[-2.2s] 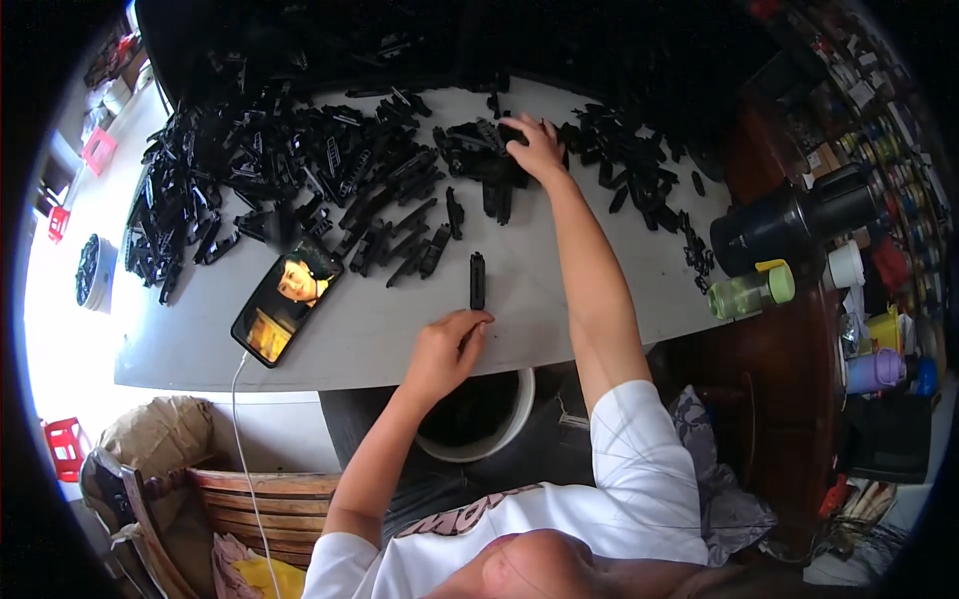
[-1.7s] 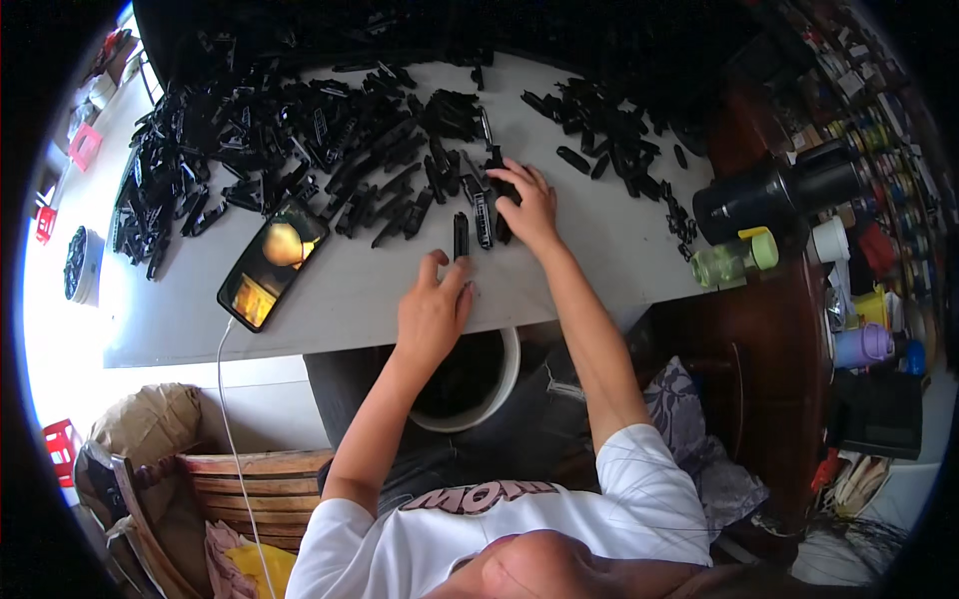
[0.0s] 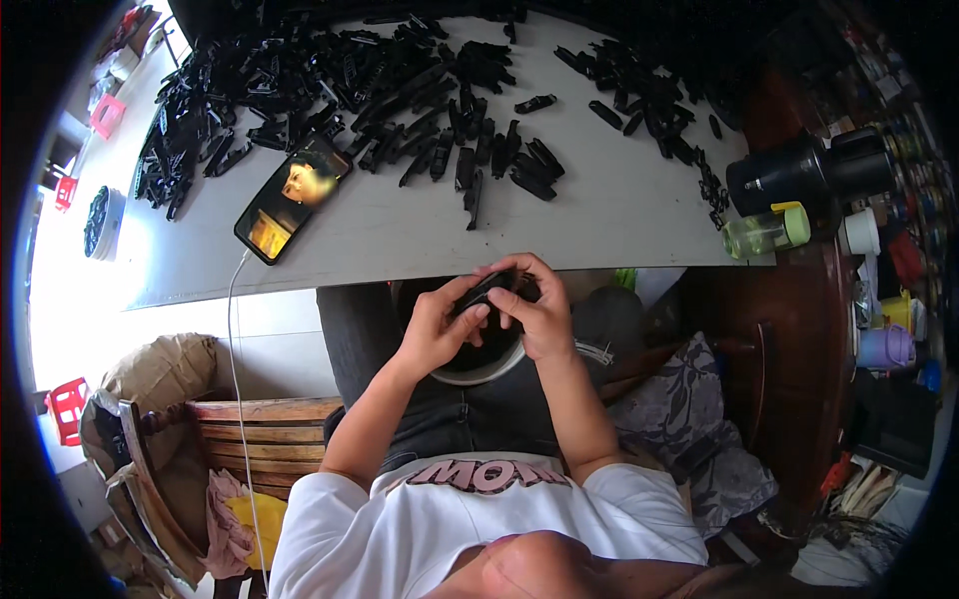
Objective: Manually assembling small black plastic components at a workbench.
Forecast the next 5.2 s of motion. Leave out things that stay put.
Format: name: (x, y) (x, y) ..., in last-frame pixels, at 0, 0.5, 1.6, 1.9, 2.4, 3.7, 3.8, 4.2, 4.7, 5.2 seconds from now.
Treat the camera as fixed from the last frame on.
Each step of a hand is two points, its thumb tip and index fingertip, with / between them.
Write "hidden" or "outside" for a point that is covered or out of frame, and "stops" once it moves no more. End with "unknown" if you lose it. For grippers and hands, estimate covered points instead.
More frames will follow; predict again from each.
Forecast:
black plastic clip part: (441, 156) (441, 156) (441, 156) (441, 156) (441, 156) (454, 204) (475, 207) (500, 224) hidden hidden
black plastic clip part: (545, 157) (545, 157) (545, 157) (545, 157) (545, 157) (545, 157) (545, 157) (545, 157) (545, 157) (529, 199)
left hand: (487, 307)/(487, 275) (468, 223)/(490, 201) (476, 238)/(474, 212) (419, 174)/(405, 160) (470, 241)/(467, 219) (456, 218)/(451, 200) (474, 228)/(467, 211) (501, 253)/(500, 227) (474, 205)/(464, 173) (424, 180)/(412, 161)
right hand: (495, 291)/(496, 261) (535, 200)/(546, 183) (489, 222)/(492, 194) (473, 190)/(466, 167) (485, 236)/(488, 222) (511, 218)/(514, 201) (507, 220)/(509, 211) (504, 228)/(510, 212) (530, 187)/(538, 172) (530, 206)/(534, 193)

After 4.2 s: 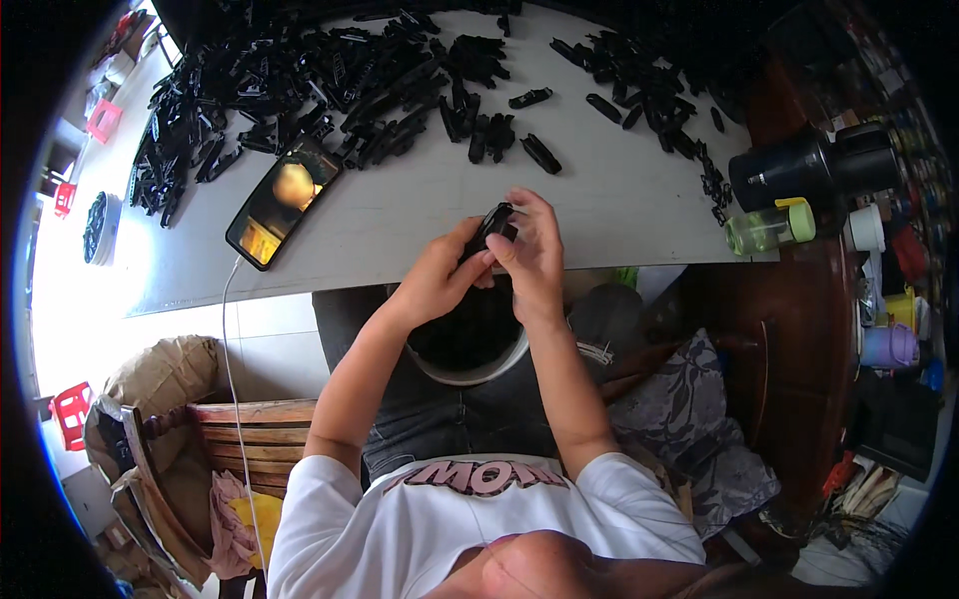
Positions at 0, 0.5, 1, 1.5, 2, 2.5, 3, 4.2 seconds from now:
black plastic clip part: (541, 153) (541, 153) (524, 197) (523, 224) hidden hidden hidden hidden
black plastic clip part: hidden hidden hidden hidden hidden hidden (356, 200) (389, 211)
left hand: (495, 255)/(494, 227) (467, 205)/(455, 172) (416, 180)/(402, 160) (493, 243)/(493, 217) (435, 184)/(433, 164) (420, 168)/(432, 155) (507, 227)/(493, 206) (411, 223)/(387, 203)
right hand: (497, 230)/(503, 212) (525, 185)/(533, 169) (525, 204)/(529, 190) (494, 224)/(500, 202) (576, 132)/(581, 139) (596, 126)/(595, 109) (516, 207)/(518, 201) (639, 109)/(668, 97)

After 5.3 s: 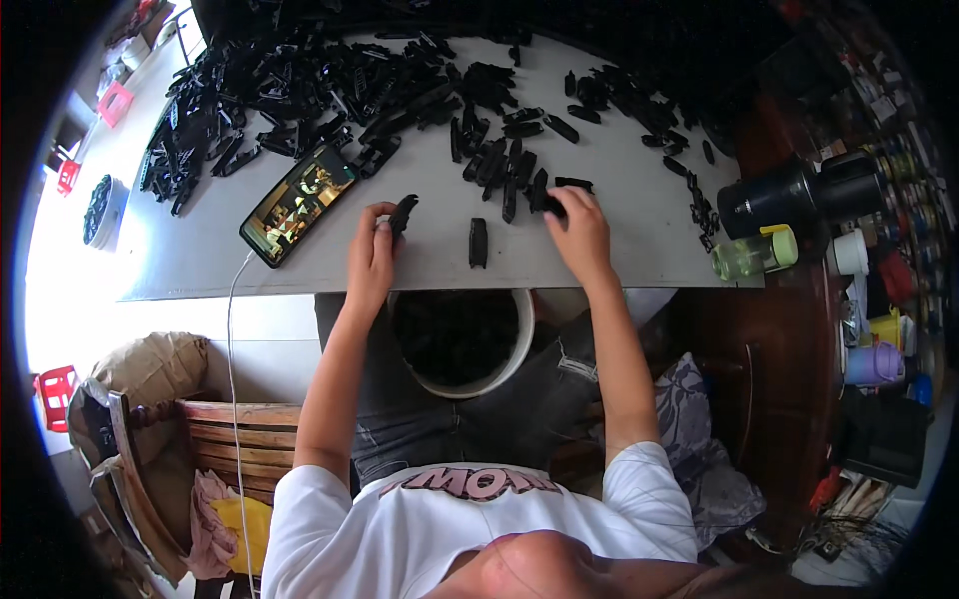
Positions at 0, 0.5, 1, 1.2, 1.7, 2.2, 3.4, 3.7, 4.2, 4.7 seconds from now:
black plastic clip part: (402, 216) (445, 237) (486, 298) (483, 301) hidden hidden hidden hidden hidden hidden
black plastic clip part: (478, 243) (478, 243) (478, 243) (478, 243) (494, 249) (515, 262) (534, 249) hidden hidden hidden
left hand: (386, 222)/(394, 208) (446, 250)/(444, 234) (486, 321)/(488, 290) (484, 320)/(484, 294) (464, 196)/(470, 187) (467, 200)/(465, 183) (485, 198)/(482, 188) (469, 183)/(470, 168) (435, 217)/(452, 218) (503, 293)/(503, 278)
right hand: (558, 207)/(558, 191) (525, 231)/(527, 232) (488, 313)/(489, 274) (498, 292)/(496, 279) (493, 263)/(498, 226) (503, 269)/(514, 240) (518, 224)/(530, 216) (500, 228)/(514, 211) (532, 283)/(524, 261) (510, 283)/(514, 265)

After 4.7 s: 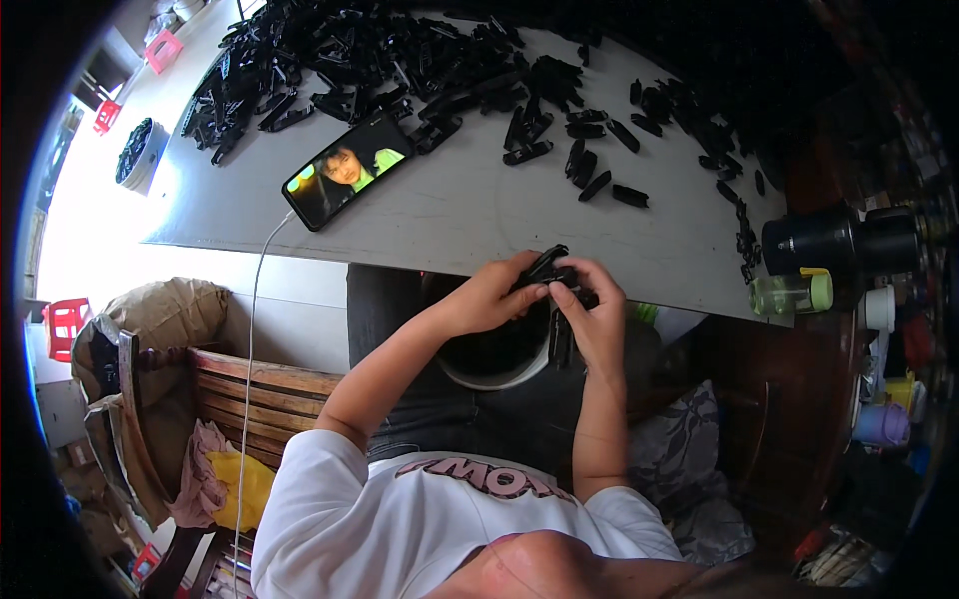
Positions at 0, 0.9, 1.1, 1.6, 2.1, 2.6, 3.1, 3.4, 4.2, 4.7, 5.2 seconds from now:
black plastic clip part: (631, 196) (631, 196) (631, 196) (631, 196) (631, 196) (631, 196) (631, 196) (631, 196) (615, 208) (527, 259) (542, 279)
black plastic clip part: (595, 186) (595, 186) (595, 186) (577, 204) (559, 239) (556, 284) (563, 285) (553, 289) hidden hidden hidden
black plastic clip part: hidden hidden hidden hidden (472, 197) (472, 197) (472, 197) (472, 197) (446, 216) (504, 244) (526, 279)
left hand: (545, 292)/(545, 277) (476, 129)/(471, 87) (497, 164)/(505, 121) (541, 184)/(544, 162) (548, 246)/(554, 239) (535, 270)/(539, 259) (545, 300)/(544, 263) (541, 315)/(551, 277) (433, 232)/(435, 200) (507, 271)/(497, 237) (520, 299)/(530, 267)
right hand: (554, 283)/(559, 265) (541, 297)/(548, 282) (594, 227)/(596, 211) (590, 215)/(591, 194) (561, 238)/(570, 223) (572, 277)/(572, 262) (558, 289)/(565, 271) (557, 296)/(566, 263) (622, 218)/(629, 204) (522, 272)/(525, 251) (530, 281)/(539, 257)

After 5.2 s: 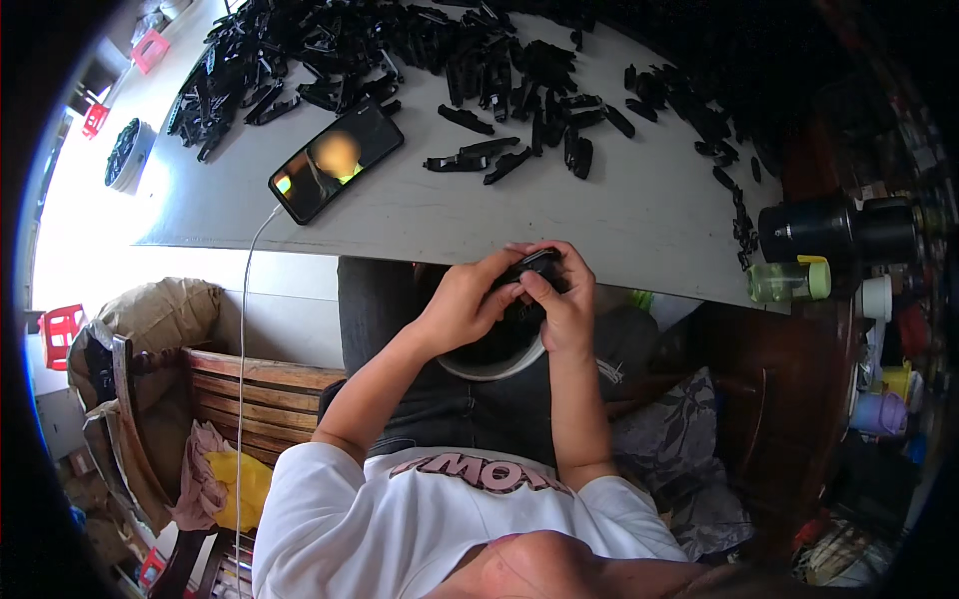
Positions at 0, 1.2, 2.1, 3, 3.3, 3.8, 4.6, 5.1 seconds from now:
black plastic clip part: (489, 147) (489, 147) (489, 147) (489, 147) (489, 147) (489, 147) (475, 184) (507, 217)
black plastic clip part: (506, 165) (506, 165) (506, 165) (517, 214) (519, 231) (537, 229) hidden hidden
black plastic clip part: (456, 163) (512, 239) hidden hidden hidden hidden hidden hidden
left hand: (514, 289)/(524, 256) (524, 261)/(517, 233) (498, 300)/(505, 270) (514, 223)/(510, 203) (524, 245)/(521, 221) (530, 251)/(534, 218) (465, 177)/(475, 176) (521, 237)/(518, 213)
right hand: (524, 270)/(532, 245) (531, 261)/(535, 240) (527, 288)/(534, 270) (553, 217)/(547, 206) (530, 231)/(536, 222) (553, 218)/(552, 204) (589, 186)/(594, 168) (526, 232)/(528, 205)

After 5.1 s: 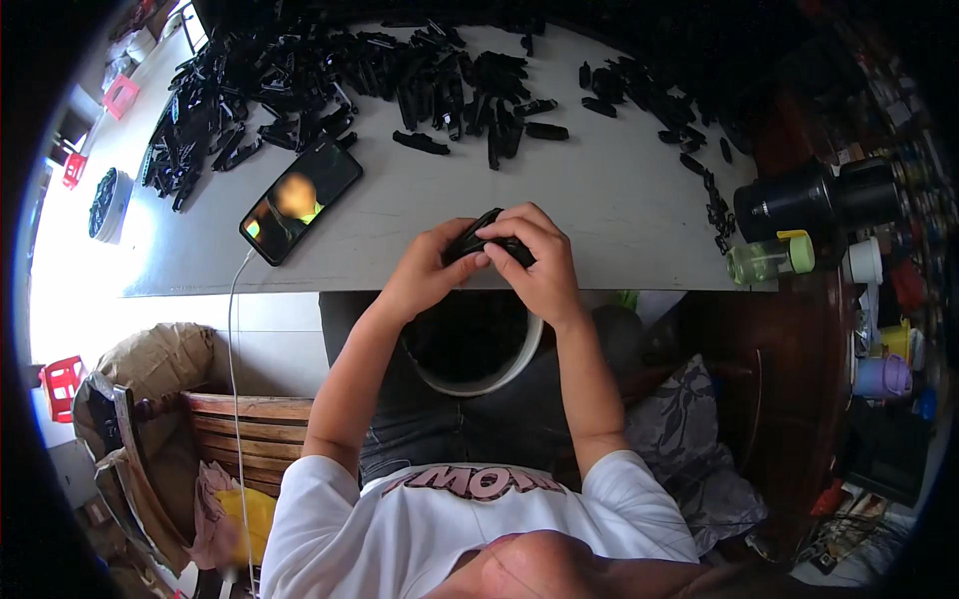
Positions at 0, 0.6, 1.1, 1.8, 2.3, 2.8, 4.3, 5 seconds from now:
black plastic clip part: (421, 142) (421, 142) (421, 142) (459, 202) (472, 234) hidden hidden hidden
black plastic clip part: (547, 132) (547, 132) (547, 132) (503, 240) (507, 246) hidden hidden hidden
left hand: (487, 253)/(484, 229) (497, 260)/(498, 233) (446, 168)/(434, 145) (459, 219)/(451, 191) (473, 260)/(465, 225) (462, 291)/(466, 267) (505, 186)/(506, 154) (417, 238)/(412, 194)
right hand: (491, 247)/(489, 221) (499, 233)/(503, 227) (560, 146)/(563, 143) (507, 241)/(499, 222) (486, 251)/(495, 229) (491, 306)/(492, 281) (482, 105)/(496, 75) (554, 168)/(561, 149)

